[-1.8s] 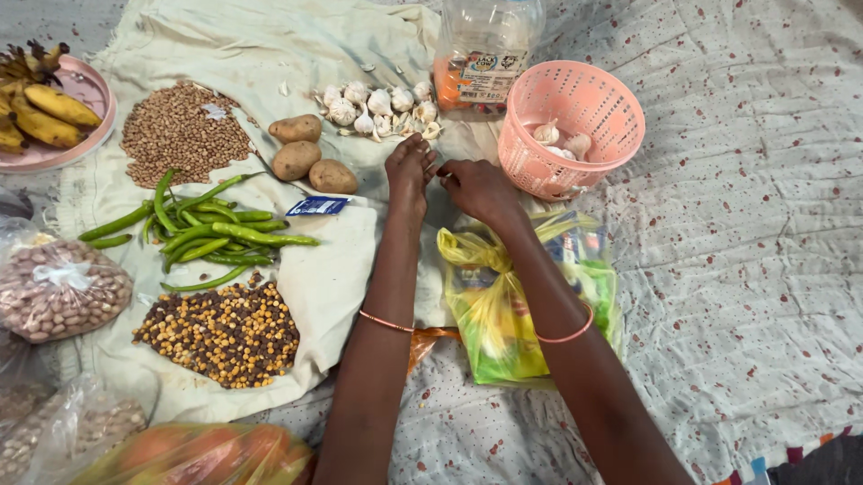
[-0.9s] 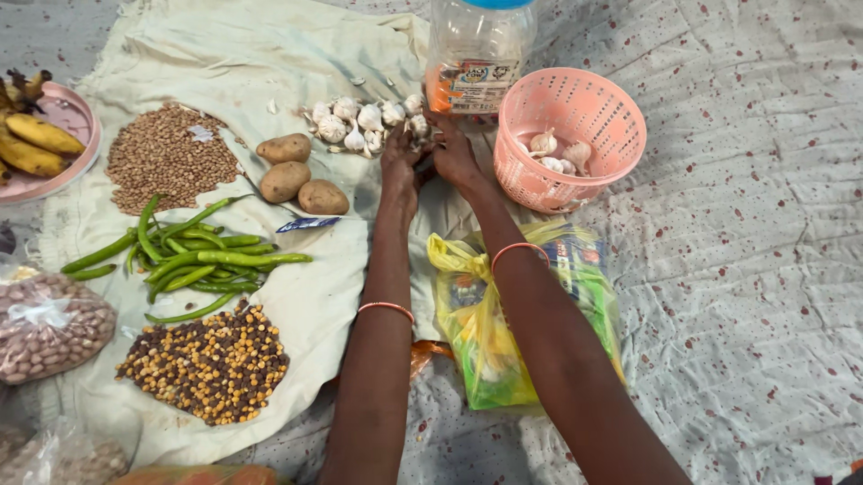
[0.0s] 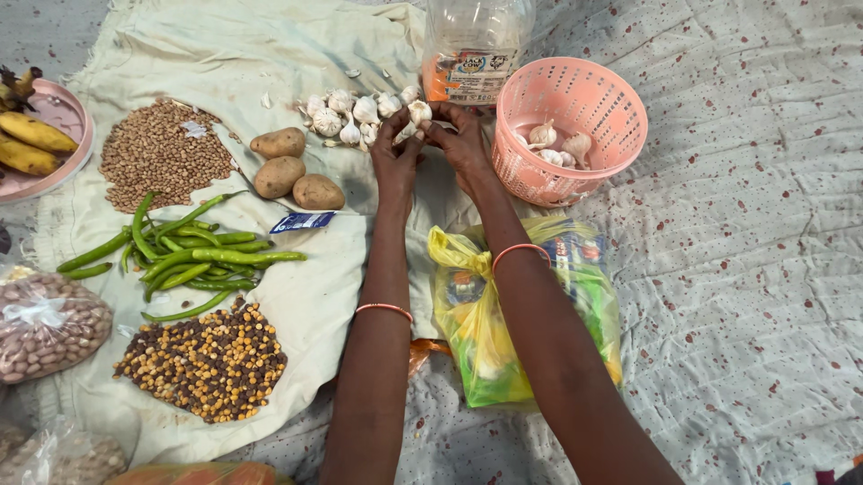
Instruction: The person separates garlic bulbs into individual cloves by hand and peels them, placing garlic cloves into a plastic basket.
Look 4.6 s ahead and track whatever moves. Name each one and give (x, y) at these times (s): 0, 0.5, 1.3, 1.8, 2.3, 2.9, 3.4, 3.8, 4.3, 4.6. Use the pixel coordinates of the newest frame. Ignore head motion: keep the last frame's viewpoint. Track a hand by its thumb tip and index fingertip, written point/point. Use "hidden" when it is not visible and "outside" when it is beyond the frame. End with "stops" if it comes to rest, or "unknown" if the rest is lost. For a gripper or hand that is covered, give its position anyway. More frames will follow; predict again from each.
white garlic bulb: (419, 112) (418, 104) (522, 49) hidden hidden hidden hidden hidden hidden hidden
left hand: (419, 138)/(407, 111) (410, 120)/(409, 107) (497, 115)/(497, 62) (513, 132)/(516, 77) (496, 137)/(493, 93) (457, 132)/(453, 103) (409, 137)/(400, 112) (399, 140)/(391, 111) (403, 134)/(395, 109) (402, 125)/(395, 112)
right hand: (424, 126)/(425, 109) (425, 114)/(430, 105) (527, 57)/(548, 34) (538, 68)/(552, 48) (510, 74)/(507, 62) (461, 91)/(457, 79) (412, 131)/(406, 110) (406, 126)/(400, 110) (414, 119)/(406, 109) (422, 114)/(413, 107)

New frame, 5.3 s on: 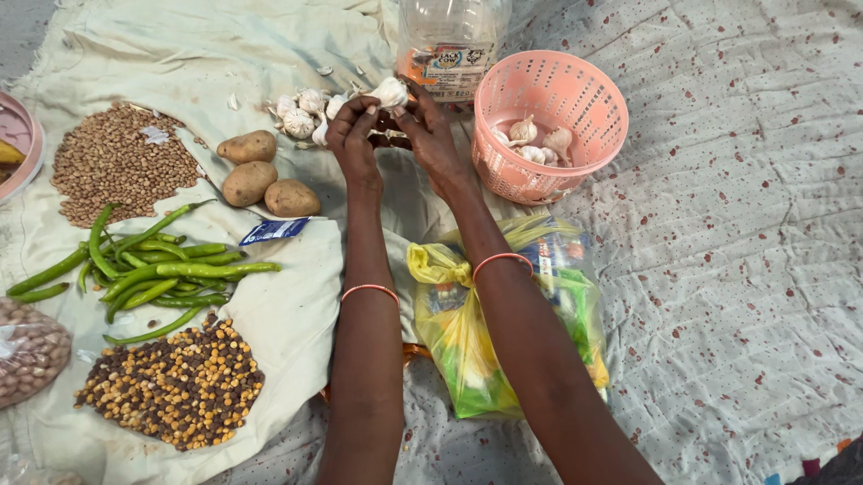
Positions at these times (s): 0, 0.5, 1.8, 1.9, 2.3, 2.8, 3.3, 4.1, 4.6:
white garlic bulb: (390, 93) (413, 71) (541, 134) stops
left hand: (370, 109)/(372, 101) (396, 91)/(390, 68) (485, 95)/(496, 60) (480, 94)/(492, 62) (465, 97)/(475, 65) (448, 96)/(455, 73) (375, 103)/(377, 78) (397, 116)/(384, 78) (393, 123)/(382, 94)
right hand: (397, 112)/(397, 78) (414, 94)/(429, 59) (480, 84)/(468, 48) (472, 85)/(462, 51) (457, 87)/(445, 60) (449, 91)/(435, 83) (440, 86)/(419, 80) (438, 96)/(416, 94) (435, 96)/(417, 93)

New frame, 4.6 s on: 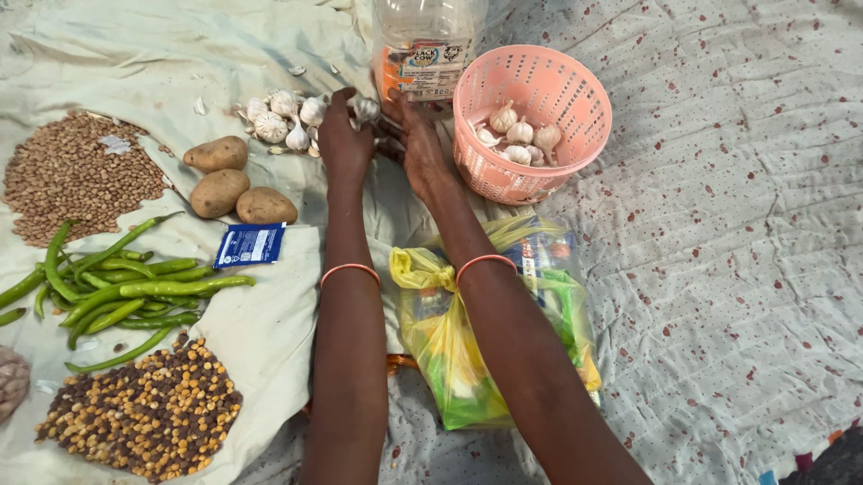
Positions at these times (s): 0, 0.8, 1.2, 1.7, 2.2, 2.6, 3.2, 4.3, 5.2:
white garlic bulb with long stem: (365, 109) (370, 102) (372, 98) (380, 67) hidden hidden hidden (495, 140) (495, 140)
left hand: (367, 123)/(354, 93) (353, 107)/(350, 76) (379, 116)/(370, 78) (377, 94)/(376, 49) (419, 93)/(430, 75) (414, 91)/(426, 76) (410, 66)/(438, 62) (263, 93)/(263, 73) (305, 161)/(293, 129)
right hand: (408, 95)/(390, 91) (419, 85)/(395, 75) (415, 79)/(394, 63) (370, 94)/(361, 67) (415, 87)/(412, 48) (418, 88)/(417, 42) (424, 76)/(431, 35) (407, 85)/(405, 60) (339, 159)/(333, 137)

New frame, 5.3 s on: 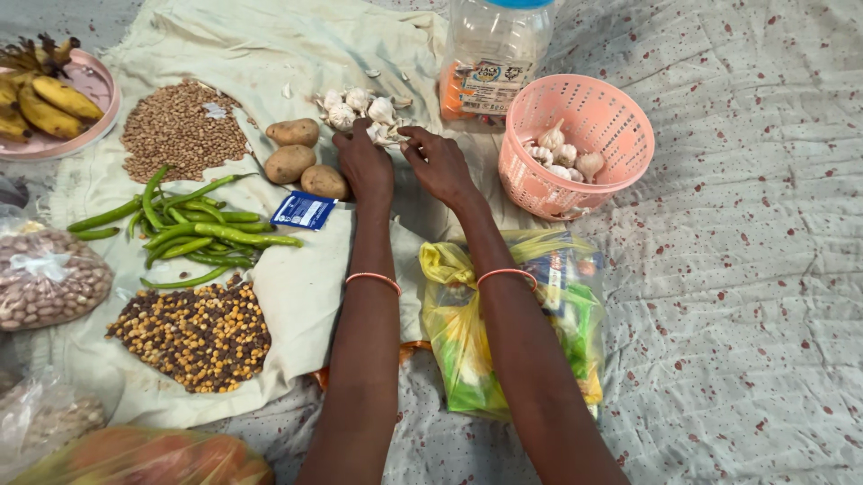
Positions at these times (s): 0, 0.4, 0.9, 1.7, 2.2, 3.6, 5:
small white garlic bulb: hidden (361, 132) (426, 95) (527, 87) hidden hidden hidden
white garlic bulb: (380, 109) (380, 109) (380, 109) (380, 109) (380, 109) (368, 114) (554, 98)
left hand: (374, 147)/(367, 119) (375, 130)/(364, 119) (415, 107)/(413, 91) (497, 118)/(514, 87) (471, 130)/(483, 108) (367, 133)/(352, 105) (528, 103)/(548, 79)
right hand: (403, 148)/(400, 131) (406, 148)/(404, 127) (428, 105)/(423, 75) (522, 97)/(524, 67) (485, 104)/(478, 84) (382, 128)/(377, 98) (537, 111)/(555, 79)

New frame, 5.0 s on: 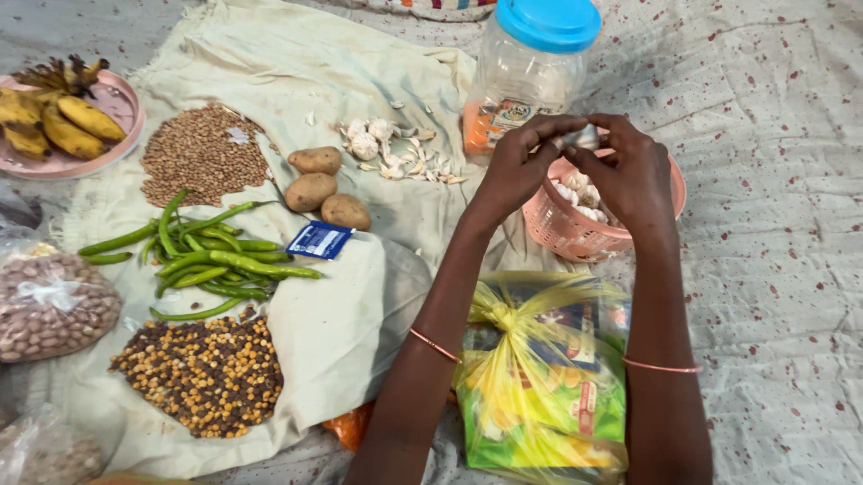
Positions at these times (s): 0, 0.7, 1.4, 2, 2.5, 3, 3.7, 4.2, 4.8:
white garlic bulb: (364, 145) (364, 145) (364, 145) (364, 145) (364, 145) (354, 136) (366, 132) (373, 123) hidden
left hand: (559, 142)/(580, 119) (571, 147)/(594, 116) (542, 130)/(562, 104) (469, 104)/(483, 87) (344, 121)/(344, 100) (346, 136)/(334, 119) (359, 142)/(352, 129) (359, 129)/(359, 121) (448, 101)/(459, 100)
right hand: (569, 150)/(587, 119) (580, 148)/(598, 121) (550, 148)/(561, 121) (494, 168)/(499, 139) (418, 166)/(413, 139) (371, 147)/(362, 128) (375, 148)/(371, 125) (376, 132)/(374, 107) (448, 95)/(459, 69)

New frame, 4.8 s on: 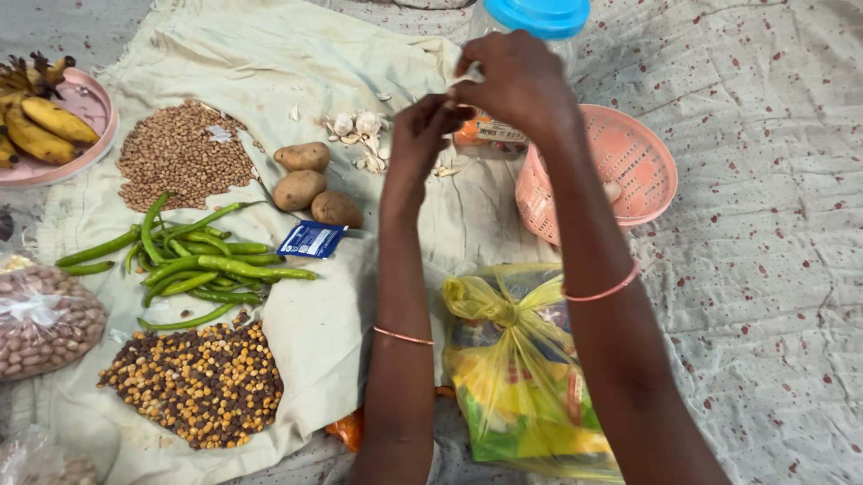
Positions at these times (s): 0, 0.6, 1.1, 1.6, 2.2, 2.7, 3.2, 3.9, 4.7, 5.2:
white garlic bulb: (367, 124) (367, 124) (367, 124) (367, 124) (367, 124) (367, 124) (367, 124) (364, 136) (378, 137) (387, 123)
left hand: (451, 100)/(462, 99) (533, 150)/(544, 135) (530, 151)/(540, 134) (519, 150)/(528, 133) (467, 139)/(467, 128) (419, 139)/(419, 131) (382, 137)/(385, 129) (372, 154)/(350, 137) (373, 150)/(363, 133) (373, 137)/(375, 133)
right hand: (452, 95)/(462, 68) (544, 130)/(552, 107) (542, 120)/(536, 112) (527, 118)/(538, 107) (468, 117)/(468, 119) (417, 124)/(426, 135) (374, 131)/(372, 111) (378, 153)/(367, 125) (382, 150)/(374, 125) (385, 130)/(381, 107)

